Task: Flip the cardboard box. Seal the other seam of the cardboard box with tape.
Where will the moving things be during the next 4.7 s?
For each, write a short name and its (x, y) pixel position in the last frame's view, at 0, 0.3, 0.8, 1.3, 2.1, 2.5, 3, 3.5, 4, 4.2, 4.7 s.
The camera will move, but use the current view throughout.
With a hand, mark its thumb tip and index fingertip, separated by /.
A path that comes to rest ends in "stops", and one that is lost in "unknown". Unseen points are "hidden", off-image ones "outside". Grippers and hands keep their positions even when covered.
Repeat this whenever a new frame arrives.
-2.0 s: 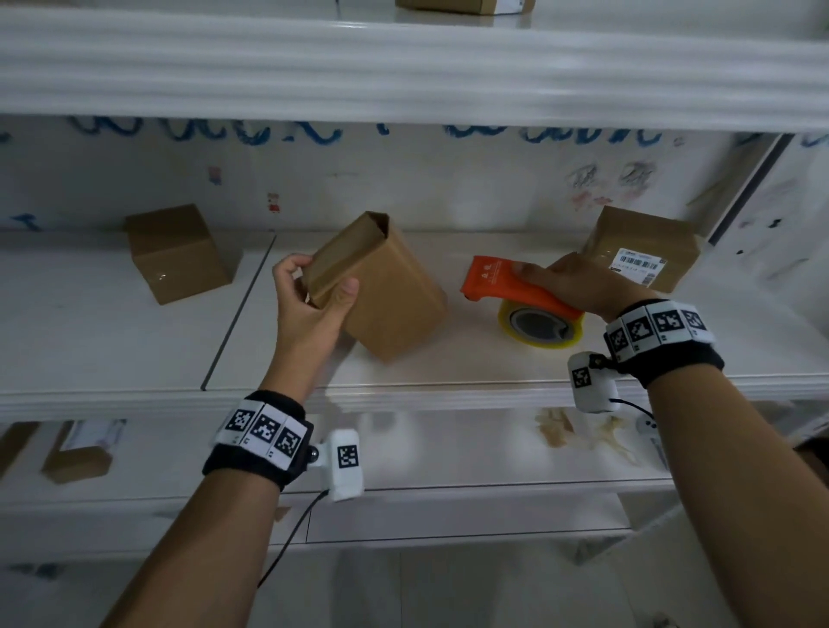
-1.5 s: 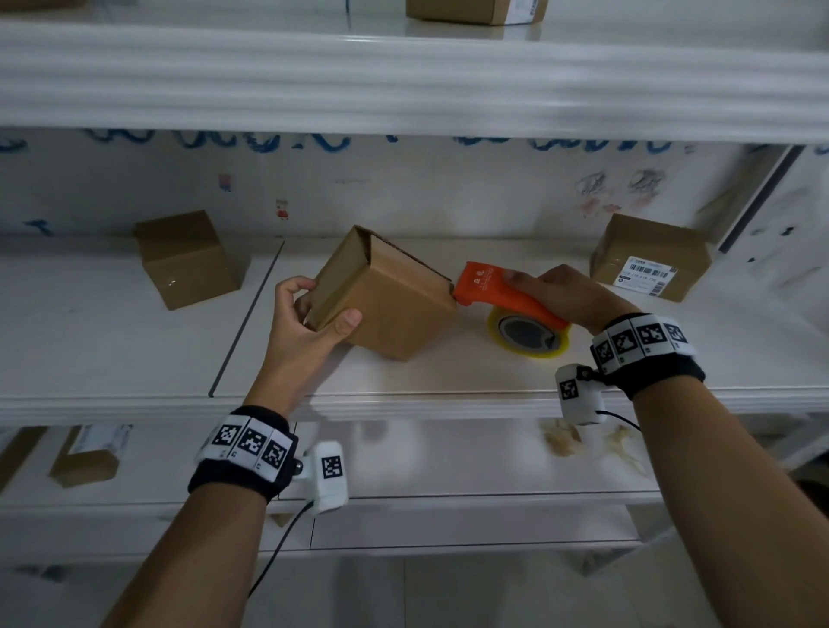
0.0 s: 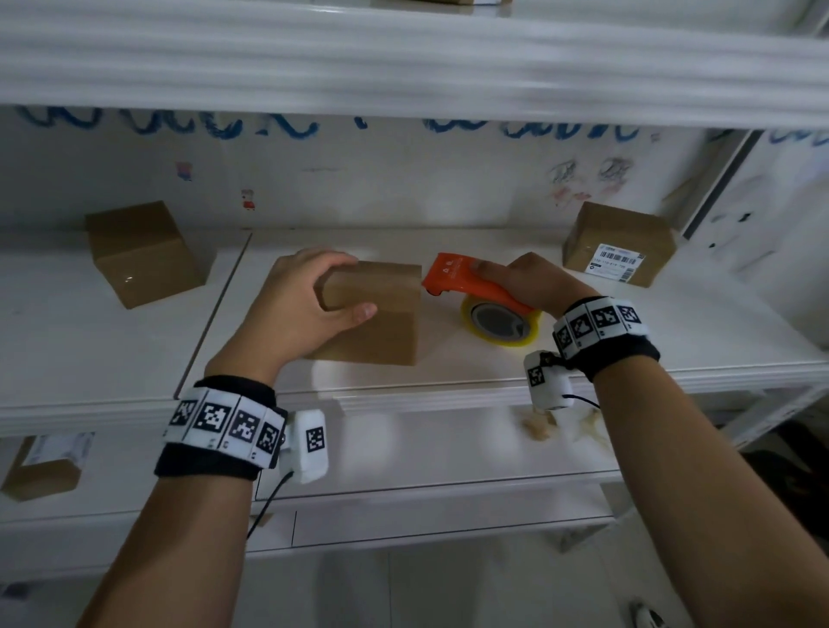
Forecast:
plain brown cardboard box: (369, 313) (372, 314) (377, 314) (396, 317) (390, 321) stops
orange tape dispenser with tape roll: (484, 298) (488, 295) (506, 269) (452, 221) (387, 246) (391, 246) (391, 247) (387, 247) (377, 251) (374, 254) (370, 253)
left hand: (375, 303)/(357, 260) (378, 308)/(359, 270) (380, 306)/(359, 270) (369, 287)/(374, 269) (356, 308)/(345, 271) (278, 269)/(328, 274) (306, 245)/(336, 261) (320, 263)/(332, 269) (319, 287)/(322, 295) (320, 282)/(319, 298) (321, 286)/(313, 306)
right hand: (471, 263)/(501, 300) (477, 254)/(503, 298) (503, 226)/(510, 261) (440, 164)/(454, 208) (355, 196)/(392, 230) (358, 202)/(396, 234) (357, 203)/(392, 234) (351, 200)/(387, 235) (339, 210)/(377, 233) (340, 210)/(378, 230) (345, 209)/(362, 232)

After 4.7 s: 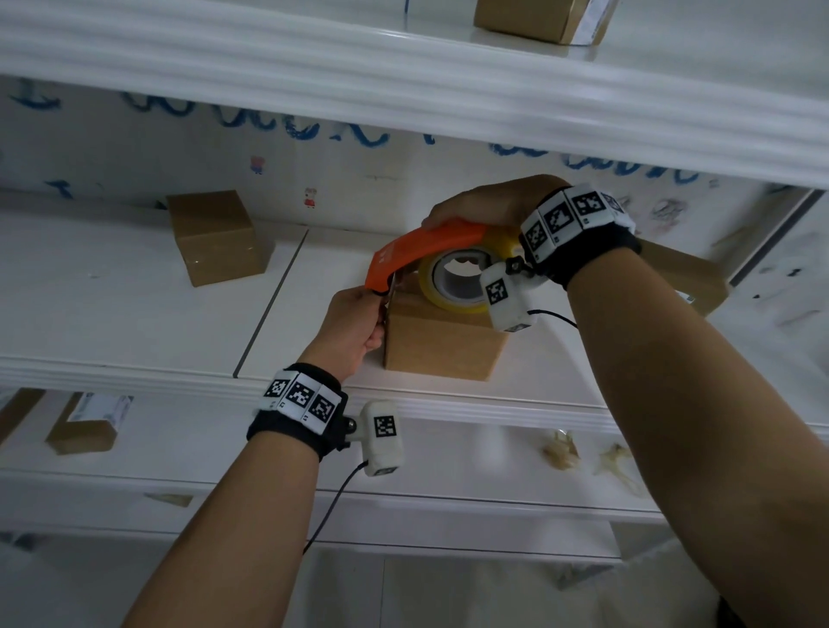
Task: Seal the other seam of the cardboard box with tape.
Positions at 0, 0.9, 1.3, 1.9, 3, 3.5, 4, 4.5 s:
orange tape dispenser with tape roll: (440, 264) (435, 265) (437, 266) (435, 267) (438, 266) (440, 265) (448, 264) (470, 265)
left hand: (382, 288)/(375, 306) (380, 290)/(386, 292) (377, 303)/(394, 297) (389, 291)/(406, 301) (420, 304)/(426, 294) (439, 313)/(426, 280) (439, 316)/(421, 280) (444, 312)/(419, 264)
right hand: (424, 220)/(435, 244) (416, 227)/(440, 243) (411, 226)/(440, 247) (414, 225)/(440, 243) (425, 223)/(436, 230) (423, 228)/(442, 260) (441, 204)/(447, 243) (469, 203)/(479, 242)

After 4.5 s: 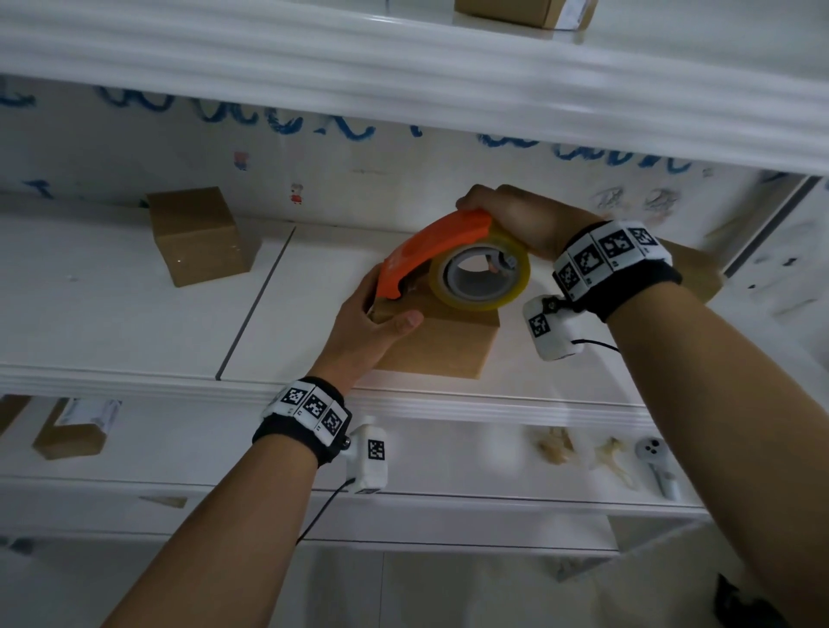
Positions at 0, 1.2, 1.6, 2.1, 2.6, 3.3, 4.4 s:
orange tape dispenser with tape roll: (456, 260) (473, 260) (476, 261) (501, 263) (525, 267) (526, 269) (559, 285)
left hand: (429, 309)/(404, 260) (442, 304)/(408, 242) (446, 338)/(401, 254) (446, 342)/(405, 265) (443, 342)/(400, 253) (487, 345)/(447, 253) (483, 348)/(446, 254)
right hand: (453, 196)/(465, 236) (469, 192)/(466, 216) (476, 196)/(482, 226) (495, 196)/(508, 241) (532, 202)/(540, 242) (538, 205)/(542, 244) (578, 224)/(579, 259)

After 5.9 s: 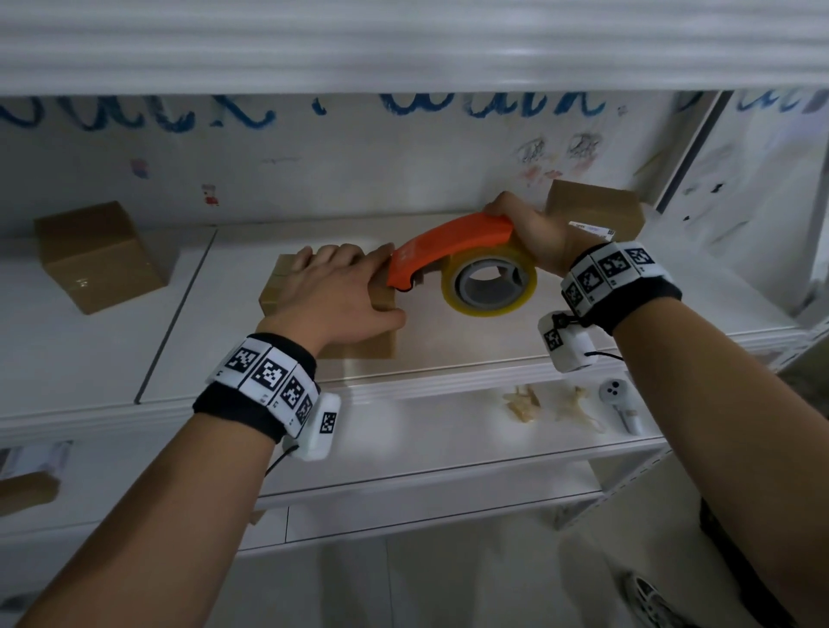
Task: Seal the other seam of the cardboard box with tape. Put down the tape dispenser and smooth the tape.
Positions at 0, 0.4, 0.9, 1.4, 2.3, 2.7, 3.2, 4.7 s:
orange tape dispenser with tape roll: (465, 263) (479, 276) (478, 294) (471, 297) (468, 281) (468, 273) (488, 265) (449, 277)
left hand: (402, 310)/(389, 240) (404, 311)/(390, 240) (405, 310)/(390, 240) (404, 309)/(390, 242) (406, 335)/(387, 241) (408, 332)/(387, 241) (406, 328)/(384, 237) (408, 325)/(386, 237)
right hand: (481, 201)/(484, 235) (493, 221)/(499, 247) (487, 253)/(502, 281) (443, 269)/(489, 288) (430, 259)/(483, 266) (426, 254)/(482, 253) (452, 246)/(512, 247) (445, 283)/(459, 266)

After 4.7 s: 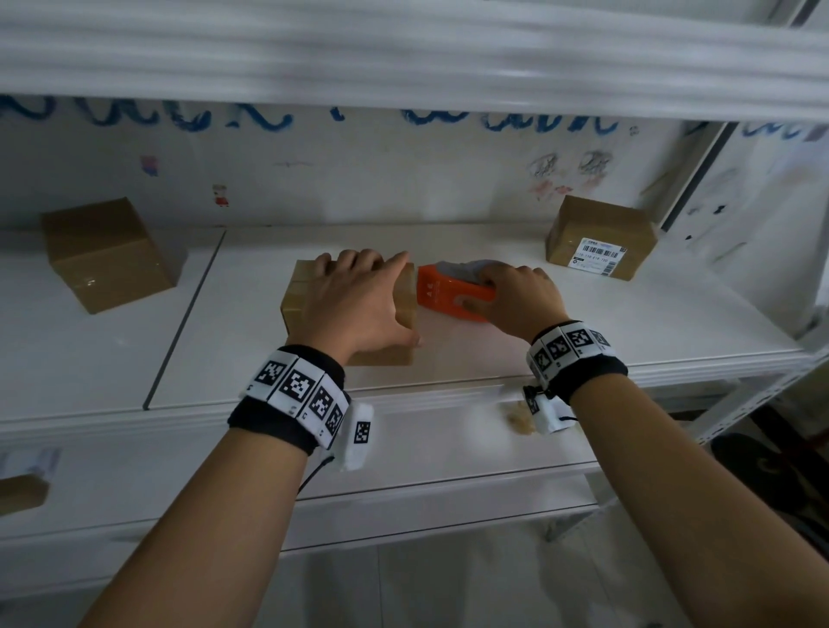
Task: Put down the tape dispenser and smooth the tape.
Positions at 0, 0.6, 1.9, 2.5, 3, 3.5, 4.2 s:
left hand: (427, 337)/(406, 247) (423, 322)/(391, 245) (319, 270)/(309, 244) (327, 277)/(334, 250) (320, 273)/(321, 280) (304, 269)/(281, 262) (252, 272)/(295, 285)
right hand: (462, 295)/(476, 279) (398, 256)/(389, 234) (351, 290)/(347, 259) (344, 296)/(338, 268) (395, 282)/(411, 265) (390, 276)/(408, 266) (410, 268)/(380, 279)

